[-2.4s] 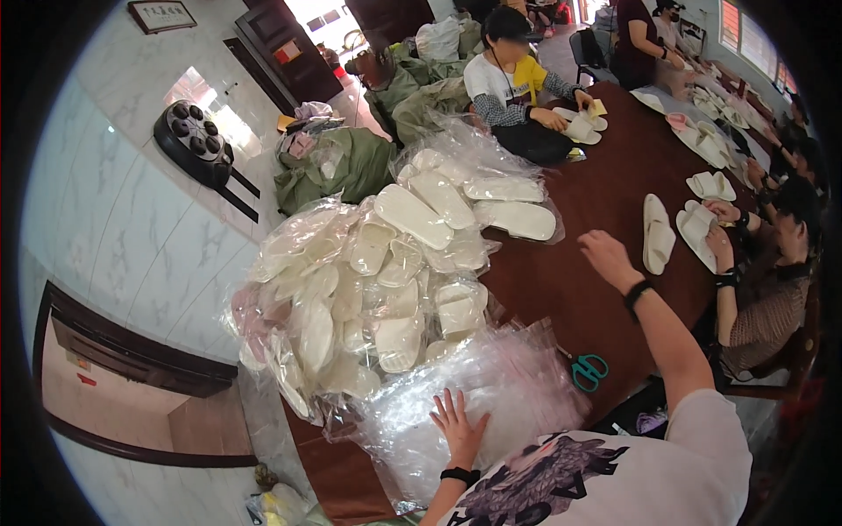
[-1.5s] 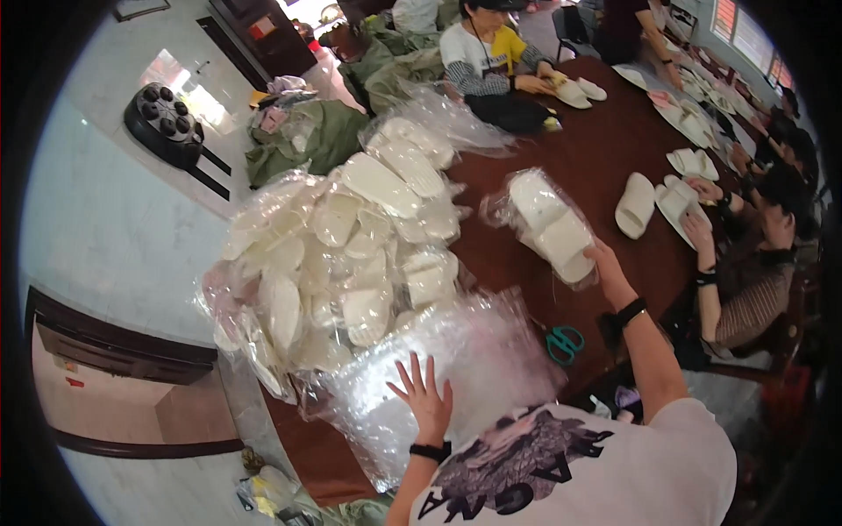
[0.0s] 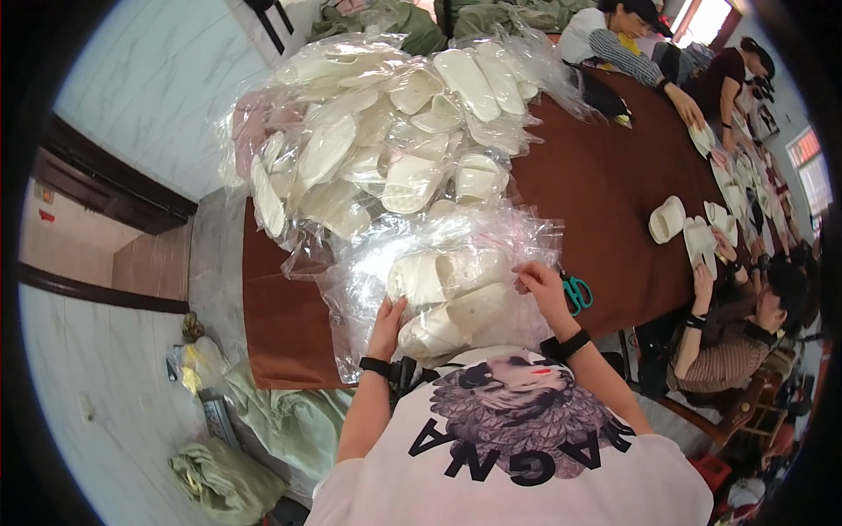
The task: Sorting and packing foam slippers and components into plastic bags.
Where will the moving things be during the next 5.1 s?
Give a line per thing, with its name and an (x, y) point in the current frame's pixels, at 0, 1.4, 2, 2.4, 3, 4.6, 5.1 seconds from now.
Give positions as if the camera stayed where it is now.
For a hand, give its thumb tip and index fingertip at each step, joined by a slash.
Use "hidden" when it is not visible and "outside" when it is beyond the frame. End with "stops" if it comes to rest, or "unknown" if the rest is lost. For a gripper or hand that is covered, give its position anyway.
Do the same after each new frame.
pair of white foam slippers: (450, 300) (459, 297) (448, 296) (451, 295) (456, 288) (637, 221) (637, 221)
clear plastic bag: (454, 297) (456, 292) (425, 295) (421, 294) (424, 294) hidden hidden
left hand: (404, 300)/(404, 287) (399, 297)/(403, 287) (341, 277)/(345, 272) (346, 270)/(344, 268) (397, 314)/(385, 288) unknown
right hand: (523, 276)/(514, 272) (512, 298)/(510, 280) (505, 287)/(498, 267) (500, 290)/(493, 273) (508, 284)/(506, 268) unknown

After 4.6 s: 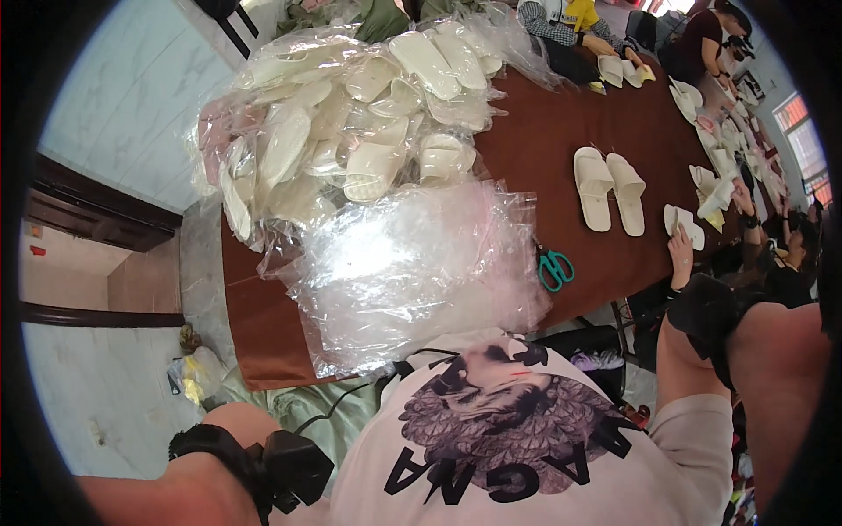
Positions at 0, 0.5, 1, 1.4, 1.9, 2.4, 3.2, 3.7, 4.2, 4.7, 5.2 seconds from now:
pair of white foam slippers: (374, 166) (374, 166) (374, 166) (374, 166) (374, 166) (374, 166) (374, 166) (374, 166) (365, 175) (424, 156) (543, 164)
clear plastic bag: hidden hidden hidden hidden hidden hidden hidden (373, 172) (370, 173) (433, 150) (552, 142)
stack of clear plastic bags: (410, 276) (410, 276) (410, 276) (414, 276) (411, 267) (422, 262) (422, 272) stops

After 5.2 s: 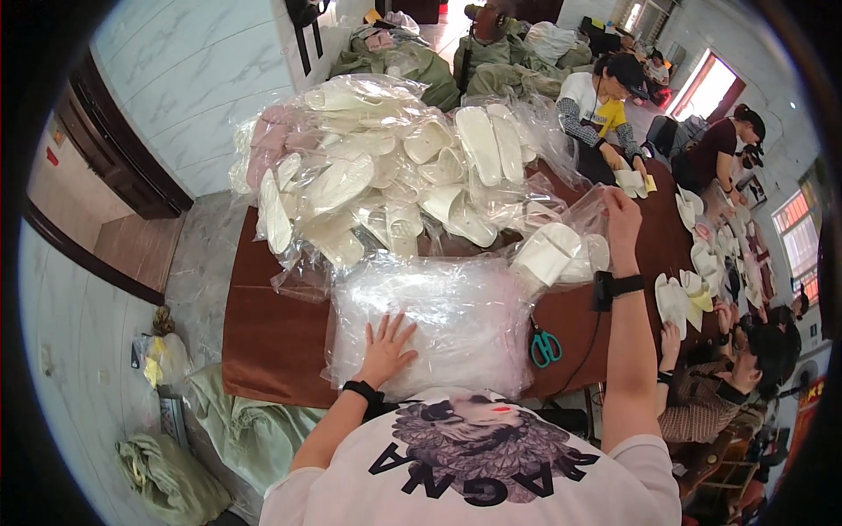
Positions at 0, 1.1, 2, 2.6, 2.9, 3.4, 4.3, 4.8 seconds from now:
pair of white foam slippers: (558, 256) (586, 318) (586, 318) (586, 318) (586, 318) (586, 318) (597, 310) (595, 306)
clear plastic bag: (568, 239) (438, 312) (465, 313) (442, 317) (430, 325) (435, 320) hidden hidden
left hand: (415, 356)/(413, 326) (355, 313)/(372, 308) (417, 358)/(416, 324) (397, 342)/(404, 321) (344, 343)/(353, 330) (391, 349)/(385, 306) (385, 354)/(378, 324) (384, 353)/(373, 327)
right hand: (605, 193)/(603, 193) (394, 367)/(375, 358) (490, 330)/(489, 301) (423, 331)/(422, 299) (407, 347)/(401, 317) (433, 364)/(429, 337) (630, 307)/(631, 301) (585, 334)/(603, 310)

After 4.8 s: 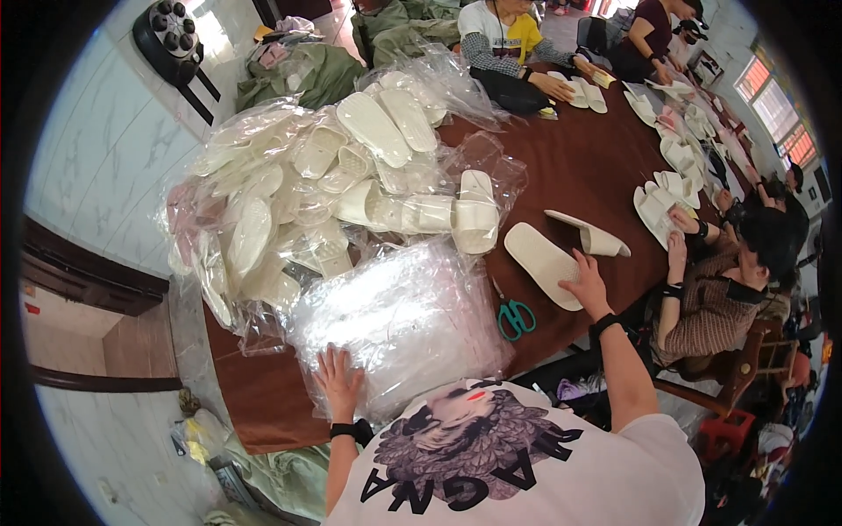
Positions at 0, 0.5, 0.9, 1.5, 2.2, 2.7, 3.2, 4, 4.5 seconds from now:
pair of white foam slippers: (563, 254) (606, 181) stops
pair of white foam slippers: (455, 212) (455, 212) (464, 212) (473, 263) (285, 438) (353, 336) (381, 331) (395, 320) (384, 342)
clear plastic bag: (474, 195) (474, 195) (474, 194) (497, 231) (322, 397) (368, 325) (390, 325) (394, 320) (388, 326)
left hand: (363, 371)/(343, 350) (362, 375)/(343, 355) (365, 373)/(346, 353) (369, 366)/(349, 343) (347, 342)/(334, 325) (347, 344)/(341, 323) (348, 357)/(351, 357) stops
right hand: (565, 283)/(578, 251) (581, 182)/(580, 160) (493, 177)/(504, 167) (525, 167)/(514, 153) (419, 305)/(389, 280) (428, 287)/(420, 275) (457, 315)/(441, 313) (442, 326)/(444, 313) (426, 355)/(426, 343)

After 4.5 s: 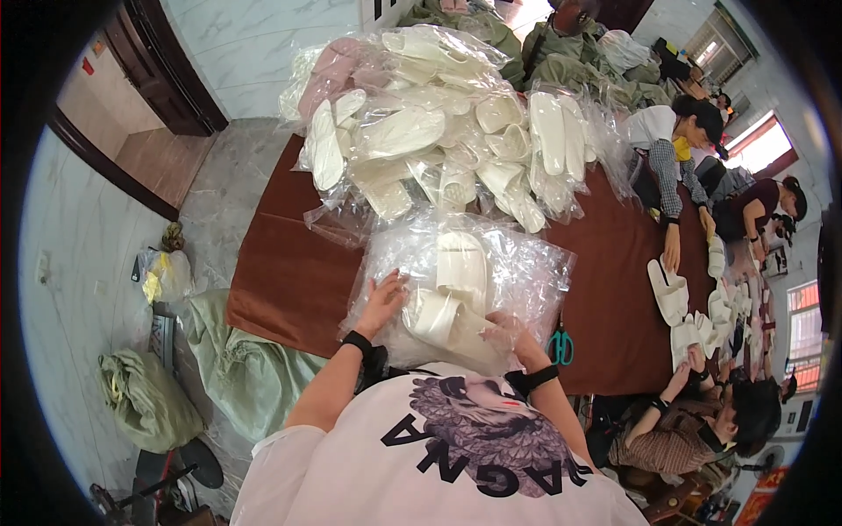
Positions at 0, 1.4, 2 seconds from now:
pair of white foam slippers: (457, 300) (621, 359) (661, 328)
left hand: (404, 296)/(406, 290) (404, 303)/(404, 285) (446, 305)/(442, 260)
right hand: (482, 333)/(481, 323) (655, 376)/(650, 356) (674, 375)/(679, 347)

